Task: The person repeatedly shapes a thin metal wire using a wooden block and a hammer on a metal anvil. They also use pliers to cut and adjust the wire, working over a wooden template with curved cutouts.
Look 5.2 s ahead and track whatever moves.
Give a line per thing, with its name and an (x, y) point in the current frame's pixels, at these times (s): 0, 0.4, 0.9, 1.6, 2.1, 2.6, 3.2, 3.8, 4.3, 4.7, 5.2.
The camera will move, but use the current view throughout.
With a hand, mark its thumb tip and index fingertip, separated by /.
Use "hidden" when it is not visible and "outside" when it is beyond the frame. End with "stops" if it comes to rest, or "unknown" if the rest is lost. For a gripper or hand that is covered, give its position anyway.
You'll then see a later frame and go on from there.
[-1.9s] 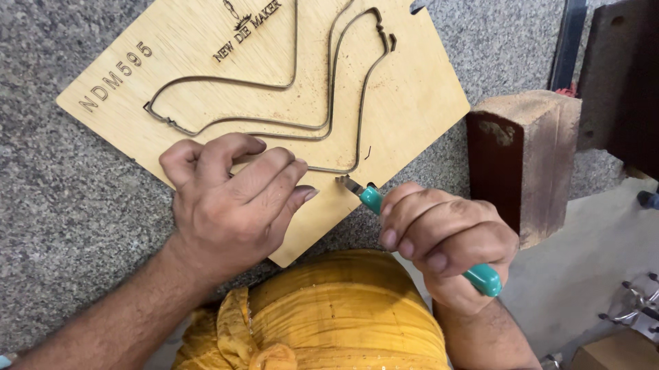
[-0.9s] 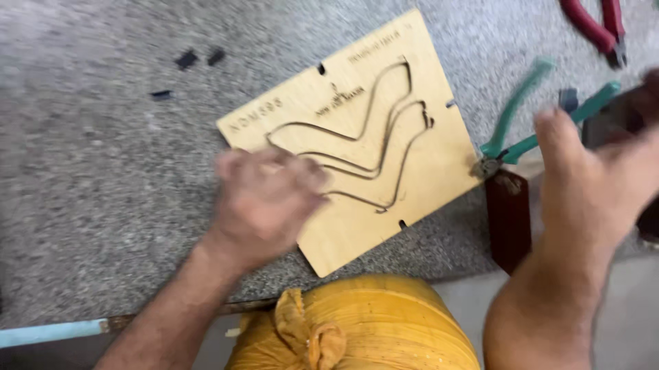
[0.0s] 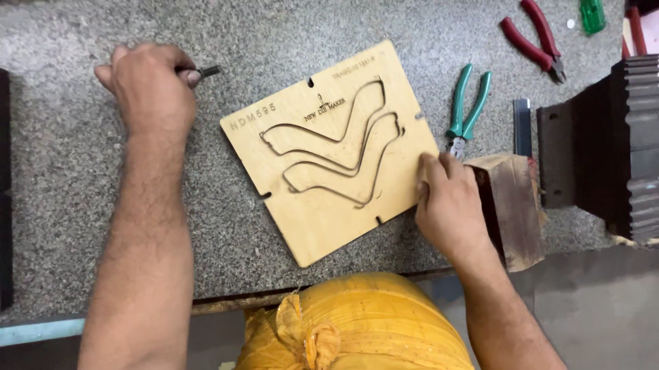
wooden die template board: (332, 154) (327, 144) (326, 144) (318, 142) (315, 136) stops
small steel strip piece: (186, 78) (186, 78) (180, 91) (317, 188) (349, 227) (348, 226) (351, 188) (367, 193) (457, 223) (625, 249) outside
left hand: (193, 64)/(189, 66) (207, 80)/(204, 65) (177, 93)/(180, 75) (299, 197)/(300, 183) (348, 240)/(352, 213) (340, 235)/(341, 225) (336, 201)/(335, 197) (339, 209)/(340, 199) (397, 224)/(395, 216) (519, 228)/(521, 215) (642, 184)/(637, 173)
right hand: (425, 184)/(427, 157) (407, 213)/(407, 192) (409, 217)/(408, 193) (370, 235)/(374, 218) (358, 233)/(360, 226) (354, 234)/(357, 226) (381, 218)/(379, 210) (385, 219)/(383, 212) (413, 229)/(408, 209) (532, 241)/(527, 232) (657, 213)/(658, 203)

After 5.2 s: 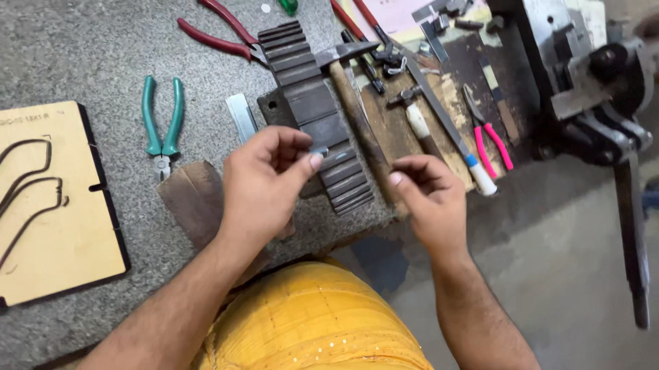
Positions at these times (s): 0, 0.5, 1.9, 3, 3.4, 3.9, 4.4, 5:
small steel strip piece: (319, 152) (331, 142) (330, 136) (316, 121) (321, 140) (320, 135) stops
small hammer with white-taped handle: (420, 125) (420, 125) (408, 153) (384, 135) (384, 149) (368, 159) (375, 150) (362, 152)
left hand: (316, 162)/(310, 152) (334, 146)/(311, 137) (331, 144)/(301, 136) (316, 129)/(311, 120) (327, 149)/(304, 127) (328, 146)/(299, 128) stops
right hand: (392, 180)/(393, 168) (419, 158)/(429, 145) (415, 208)/(410, 166) (412, 195)/(409, 153) (416, 207)/(410, 165) (405, 213)/(396, 173) (410, 208)/(405, 167) (407, 203)/(395, 162)

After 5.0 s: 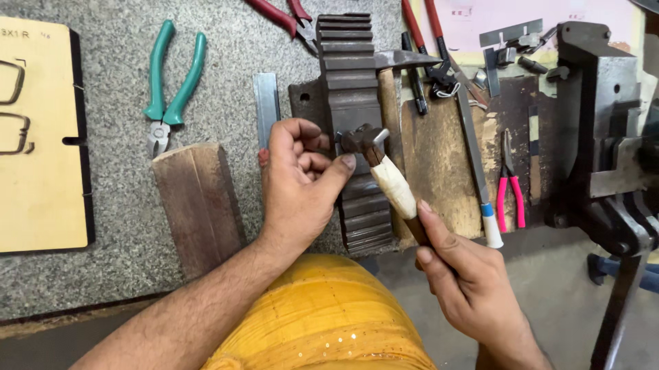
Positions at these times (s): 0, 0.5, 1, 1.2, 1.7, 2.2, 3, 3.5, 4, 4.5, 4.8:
small steel strip piece: (343, 147) (353, 141) (354, 140) (351, 137) (346, 139) (360, 140) outside outside hidden hidden hidden
small hammer with white-taped handle: (393, 188) (427, 185) (407, 186) (437, 189) (412, 184) (451, 155) (436, 164) stops
left hand: (351, 159)/(320, 129) (341, 141)/(341, 129) (342, 143)/(341, 138) (343, 146)/(334, 128) (348, 150)/(319, 124) (355, 141)/(315, 118) outside outside outside outside outside
right hand: (422, 252)/(423, 203) (440, 255)/(450, 209) (426, 250)/(434, 207) (441, 257)/(455, 213) (420, 244)/(426, 200) (449, 215)/(467, 184) (145, 311)/(139, 291) outside outside stops

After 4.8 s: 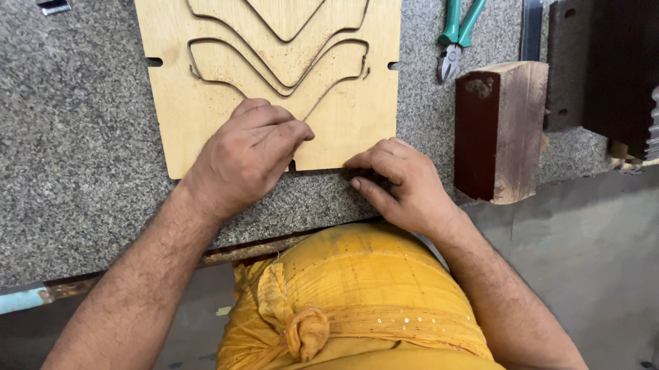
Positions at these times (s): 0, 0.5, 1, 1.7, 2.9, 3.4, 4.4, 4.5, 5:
small hammer with white-taped handle: outside outside outside outside outside (646, 84) outside outside outside
left hand: (301, 138)/(307, 130) (296, 138)/(313, 127) (306, 139)/(309, 123) (310, 138)/(323, 113) outside outside/(650, 69) outside stops
right hand: (356, 184)/(351, 167) (358, 185)/(353, 168) (358, 187)/(352, 168) (361, 192)/(356, 168) (640, 135)/outside (618, 131)/(651, 105) outside outside outside

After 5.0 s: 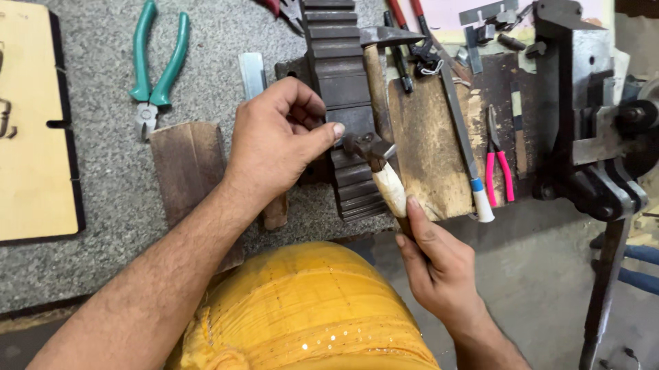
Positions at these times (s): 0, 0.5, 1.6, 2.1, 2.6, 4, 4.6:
small steel strip piece: (339, 142) (341, 142) hidden (325, 85) (323, 90) (273, 172) outside
small hammer with white-taped handle: (390, 189) (395, 187) (437, 181) (431, 162) (379, 120) (429, 150) hidden
left hand: (337, 130)/(319, 119) (336, 128)/(318, 117) (335, 138)/(331, 124) (318, 87)/(308, 71) (316, 93)/(295, 61) (264, 183)/(271, 151) outside
right hand: (403, 240)/(414, 209) (409, 236)/(420, 198) (425, 234)/(447, 193) (421, 219)/(444, 174) (399, 192)/(409, 136) (430, 194)/(447, 169) (174, 258)/(171, 225)

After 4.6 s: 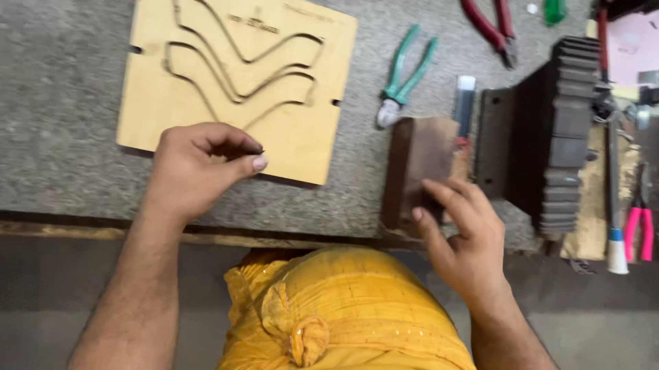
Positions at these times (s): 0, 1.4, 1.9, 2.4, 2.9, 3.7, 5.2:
small steel strip piece: (259, 152) (242, 132) (241, 133) (239, 134) (236, 129) (227, 131) hidden
dark brown wooden block: (418, 177) (408, 154) (414, 153) (292, 123) (289, 117) (344, 115) (256, 126)
left hand: (262, 164)/(256, 152) (231, 132)/(233, 132) (231, 130)/(233, 130) (229, 135)/(230, 133) (230, 135)/(230, 128) (202, 161)/(196, 154) (202, 161)/(196, 154)
right hand: (423, 213)/(435, 186) (394, 168)/(409, 150) (383, 161)/(431, 117) (266, 164)/(297, 100) (255, 165)/(278, 93) (263, 168)/(278, 116) (242, 158)/(261, 94)

